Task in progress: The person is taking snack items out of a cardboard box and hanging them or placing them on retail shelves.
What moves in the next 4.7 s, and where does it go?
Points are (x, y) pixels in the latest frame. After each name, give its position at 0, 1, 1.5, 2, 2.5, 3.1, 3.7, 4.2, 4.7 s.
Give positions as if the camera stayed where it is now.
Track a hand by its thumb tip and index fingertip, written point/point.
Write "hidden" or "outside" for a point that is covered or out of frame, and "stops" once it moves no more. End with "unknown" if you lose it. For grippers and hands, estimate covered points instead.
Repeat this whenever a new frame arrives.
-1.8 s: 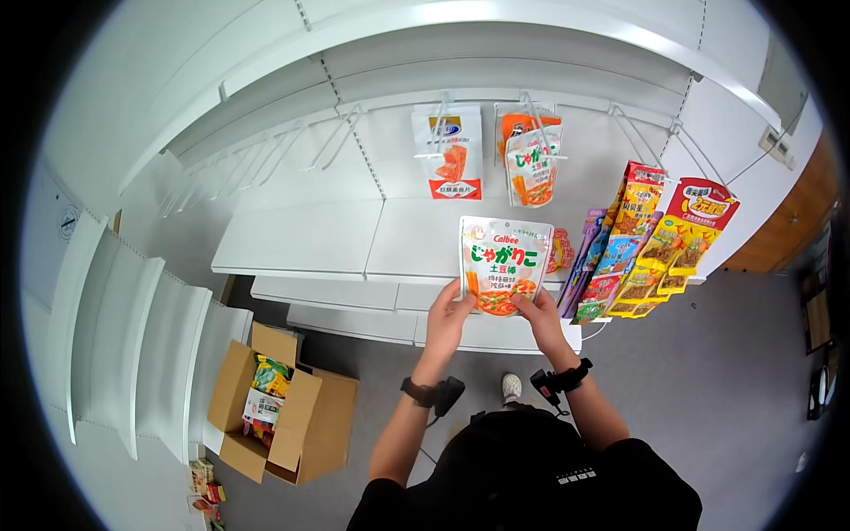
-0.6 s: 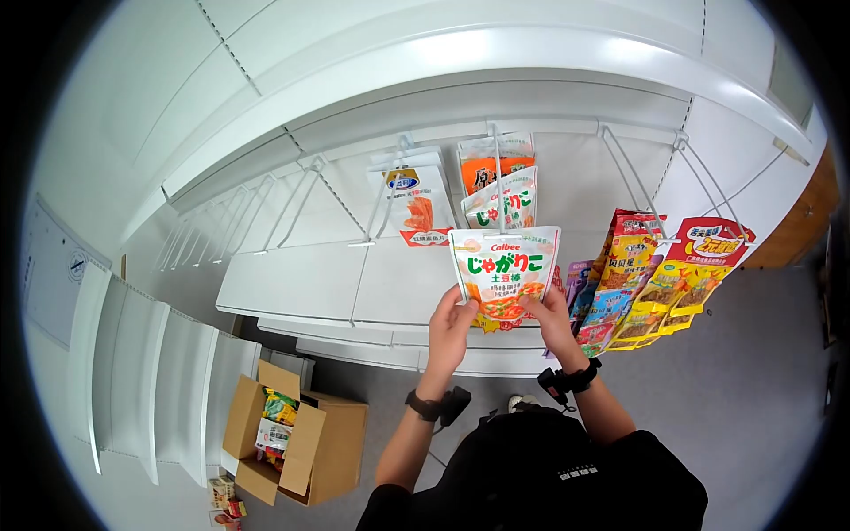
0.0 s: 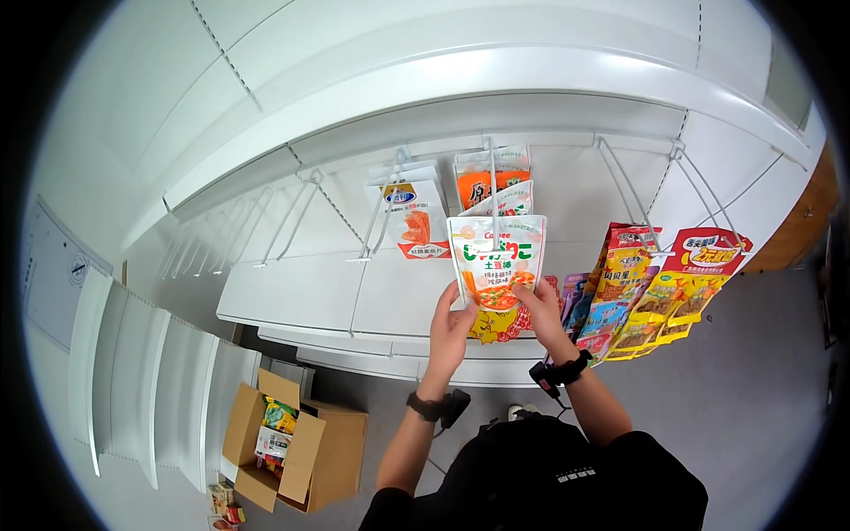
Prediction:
left hand: (472, 308)/(455, 284) (457, 327)/(441, 305) (382, 400)/(373, 385) (306, 482)/(299, 473) (287, 502)/(284, 497) (254, 471)/(255, 469) (252, 450)/(256, 449) (254, 448)/(259, 447) (262, 456)/(268, 457)
right hand: (515, 287)/(512, 275) (526, 288)/(526, 282) (480, 338)/(475, 337) (352, 414)/(354, 416) (298, 435)/(302, 439) (265, 405)/(269, 412) (269, 383)/(273, 390) (256, 388)/(261, 395) (246, 396)/(250, 403)

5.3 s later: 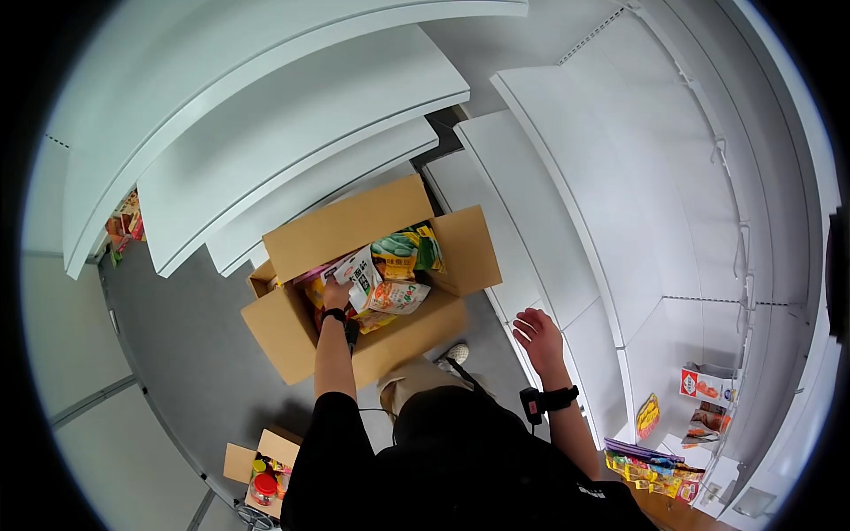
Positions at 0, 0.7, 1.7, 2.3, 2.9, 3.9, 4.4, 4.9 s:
white Weilong spicy strip pouch: (356, 276) (382, 280) (555, 313) (645, 373) (649, 430) (678, 457) (694, 434) (699, 414)
left hand: (352, 282)/(338, 277) (372, 290)/(372, 290) (552, 300)/(555, 297) (635, 394)/(633, 385) (631, 451)/(632, 441) (653, 474)/(661, 453) (671, 450)/(679, 428) (676, 431)/(683, 411)
right hand: (541, 312)/(528, 312) (526, 310)/(515, 310) (563, 339)/(555, 325) (649, 384)/(642, 378) (652, 440)/(647, 433) (676, 467)/(676, 460) (692, 445)/(691, 439) (697, 425)/(695, 419)

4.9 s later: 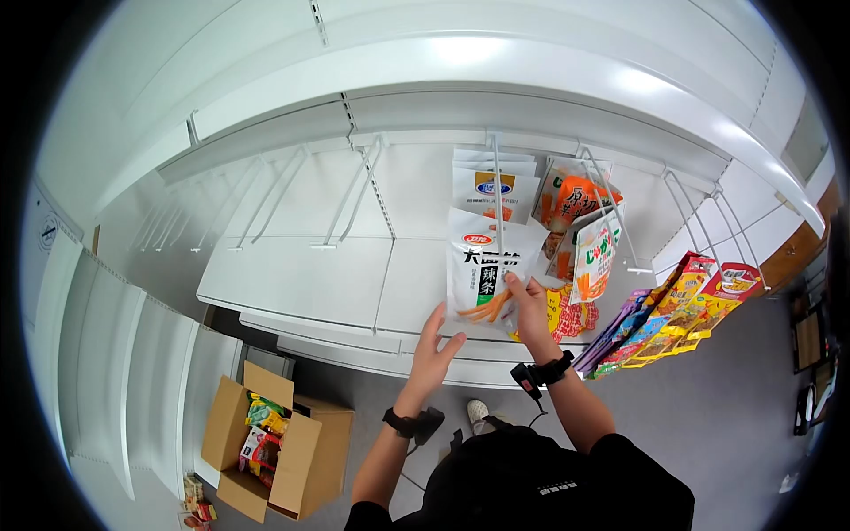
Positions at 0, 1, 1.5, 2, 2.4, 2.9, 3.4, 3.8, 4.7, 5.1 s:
white Weilong spicy strip pouch: (490, 267) (491, 218) stops
left hand: (461, 337)/(443, 307) (447, 318)/(428, 296) (420, 341)/(402, 325) (362, 391)/(358, 379) (284, 463)/(282, 454) (260, 482)/(261, 476) (242, 469)/(247, 469) (248, 477)/(255, 479) (253, 457)/(256, 461) (261, 452)/(264, 451)
right hand: (511, 275)/(503, 275) (511, 232)/(508, 229) (530, 286)/(517, 286) (473, 324)/(457, 330) (352, 384)/(347, 389) (283, 413)/(281, 419) (252, 399)/(251, 405) (252, 393)/(252, 400) (276, 393)/(275, 402) (276, 402)/(274, 410)

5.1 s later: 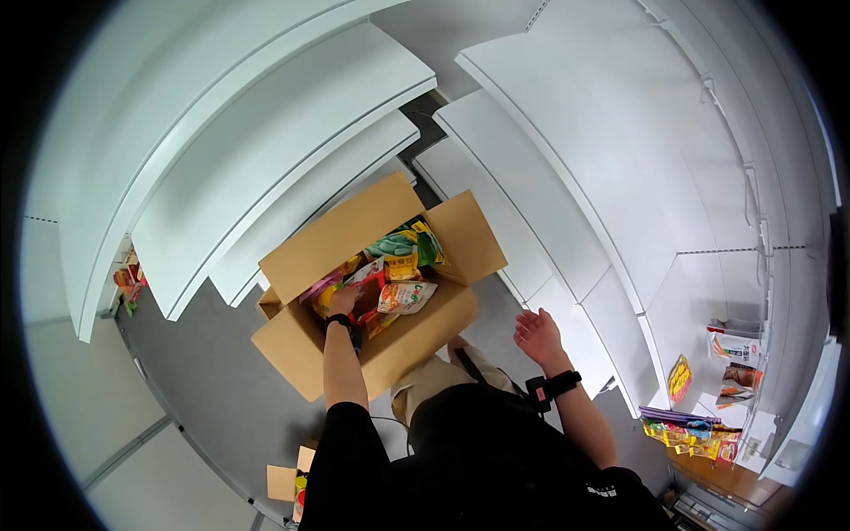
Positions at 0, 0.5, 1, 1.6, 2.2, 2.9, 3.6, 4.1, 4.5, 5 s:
red and white snack packet: (368, 281) (365, 299) (358, 342) (518, 388) (589, 410) (580, 466) (651, 429) (702, 391) (716, 390) (720, 387)
left hand: (356, 294)/(356, 293) (365, 312)/(366, 313) (351, 333)/(363, 332) (500, 410)/(511, 407) (576, 436)/(572, 413) (563, 496)/(564, 482) (642, 447)/(642, 439) (699, 400)/(698, 394) (712, 397)/(713, 391) (721, 391)/(717, 389)
right hand: (540, 309)/(525, 313) (508, 312)/(492, 320) (450, 333)/(441, 335) (534, 387)/(522, 348) (599, 400)/(589, 392) (601, 461)/(593, 453) (662, 434)/(659, 427) (709, 402)/(707, 395) (721, 404)/(720, 398) (725, 400)/(724, 395)

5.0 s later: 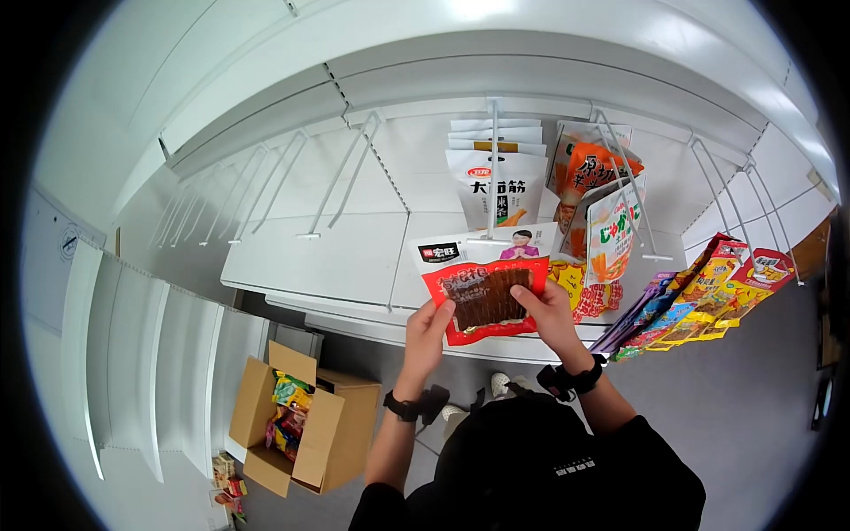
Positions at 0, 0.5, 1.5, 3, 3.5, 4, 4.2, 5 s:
red and white snack packet: (486, 285) (489, 282) (496, 224) (495, 209) stops
left hand: (450, 305)/(459, 302) (446, 293)/(457, 303) (448, 285)/(441, 265) (392, 343)/(390, 331) (321, 452)/(324, 443) (310, 530)/(311, 522) outside/(315, 530) (279, 515)/(282, 510)
right hand: (517, 290)/(513, 282) (519, 286)/(513, 277) (519, 231)/(515, 224) (516, 275)/(511, 275) (425, 342)/(423, 347) (338, 429)/(340, 433) (329, 439)/(331, 444) (286, 418)/(288, 424)

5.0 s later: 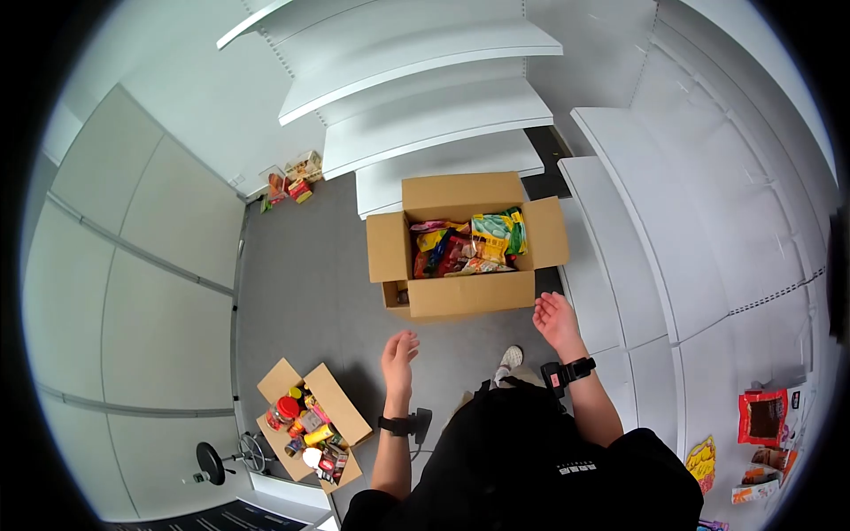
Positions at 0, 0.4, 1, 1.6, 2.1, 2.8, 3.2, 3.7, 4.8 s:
white Calbee potato stick pouch: (482, 267) (482, 267) (482, 267) (482, 267) (487, 262) (492, 233) (491, 214) (526, 190) (553, 253)
left hand: (404, 336)/(409, 332) (429, 286)/(434, 285) (469, 263)/(471, 269) (493, 277)/(487, 276) (501, 280)/(493, 270) (487, 229)/(487, 236) (476, 194)/(481, 202) (500, 152)/(519, 167) (551, 228)/(557, 234)
right hand: (555, 293)/(545, 296) (554, 268)/(544, 272) (550, 257)/(541, 260) (532, 275)/(521, 281) (545, 291)/(534, 296) (534, 255)/(527, 260) (514, 222)/(517, 224) (546, 204)/(540, 208) (564, 251)/(545, 250)

